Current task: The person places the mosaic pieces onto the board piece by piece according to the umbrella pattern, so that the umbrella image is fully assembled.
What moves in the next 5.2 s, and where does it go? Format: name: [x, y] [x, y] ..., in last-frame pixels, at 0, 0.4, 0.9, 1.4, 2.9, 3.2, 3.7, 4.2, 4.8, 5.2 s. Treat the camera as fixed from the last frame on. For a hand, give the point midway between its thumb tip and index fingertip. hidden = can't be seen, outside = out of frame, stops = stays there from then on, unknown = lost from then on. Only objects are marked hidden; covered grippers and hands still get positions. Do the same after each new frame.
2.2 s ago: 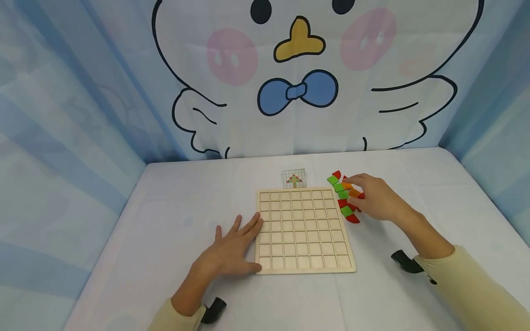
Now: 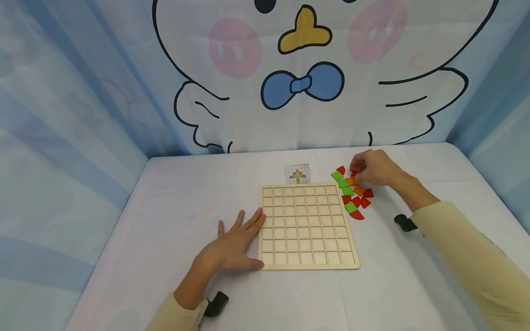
red triangle tile: [354, 174] [342, 180] [322, 191] [307, 196] [300, 201] stops
right hand: [353, 176] [342, 181] [324, 191] [310, 196] [301, 202] [301, 202] [309, 196] [330, 193] [353, 206] [353, 209]

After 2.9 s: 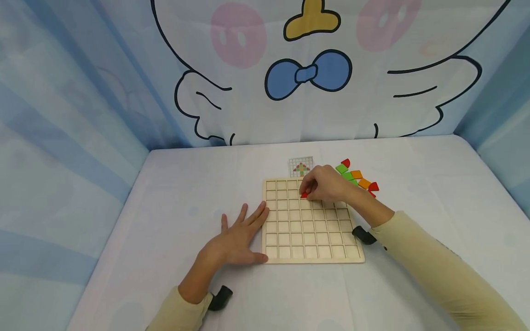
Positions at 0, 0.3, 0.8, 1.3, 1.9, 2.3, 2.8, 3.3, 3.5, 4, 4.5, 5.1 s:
right hand: [305, 197] [305, 196] [313, 190] [335, 187] [358, 201] [359, 204] [359, 203] [356, 202] [355, 203] [355, 203] [356, 203] [350, 200]

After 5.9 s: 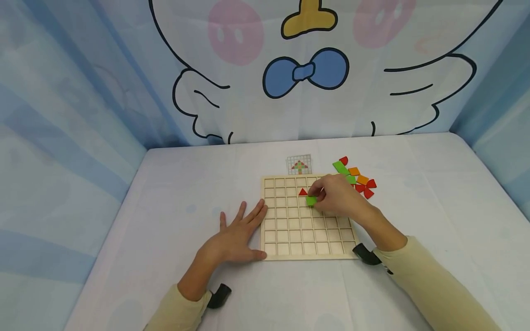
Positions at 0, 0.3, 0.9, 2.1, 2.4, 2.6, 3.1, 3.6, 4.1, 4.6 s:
right hand: [314, 201] [310, 202] [308, 200] [312, 202] [321, 198] [331, 195] [356, 203] [361, 212] [358, 207] [359, 202]

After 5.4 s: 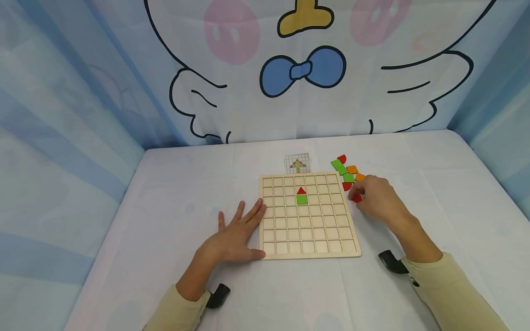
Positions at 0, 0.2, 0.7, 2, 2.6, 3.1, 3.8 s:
red quarter-circle tile: [357, 198] [356, 199] [353, 200] [325, 196] [312, 199] stops
right hand: [355, 202] [354, 202] [354, 203] [324, 196] [314, 200] [315, 200] [341, 189]

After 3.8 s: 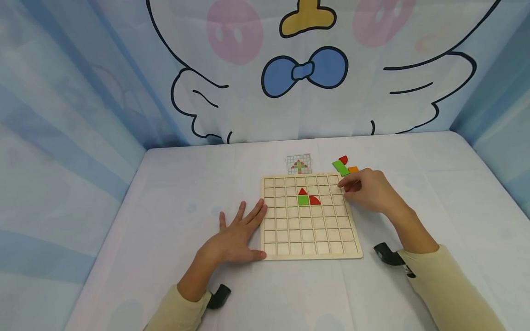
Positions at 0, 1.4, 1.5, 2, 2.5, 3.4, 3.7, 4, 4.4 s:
red quarter-circle tile: hidden [374, 182] [374, 182] [368, 179] [333, 188] [294, 199] stops
right hand: [342, 190] [375, 182] [375, 182] [369, 179] [335, 188] [295, 199] stops

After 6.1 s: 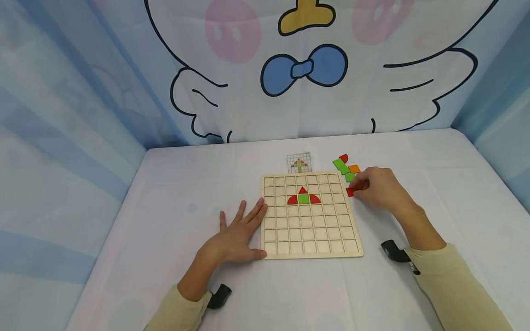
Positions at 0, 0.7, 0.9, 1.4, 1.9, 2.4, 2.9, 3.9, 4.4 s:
red quarter-circle tile: [350, 191] [352, 196] [353, 196] [355, 197] [340, 203] [330, 210] stops
right hand: [353, 191] [352, 197] [353, 197] [354, 197] [339, 205] [330, 210] [329, 211] [332, 208] [347, 191]

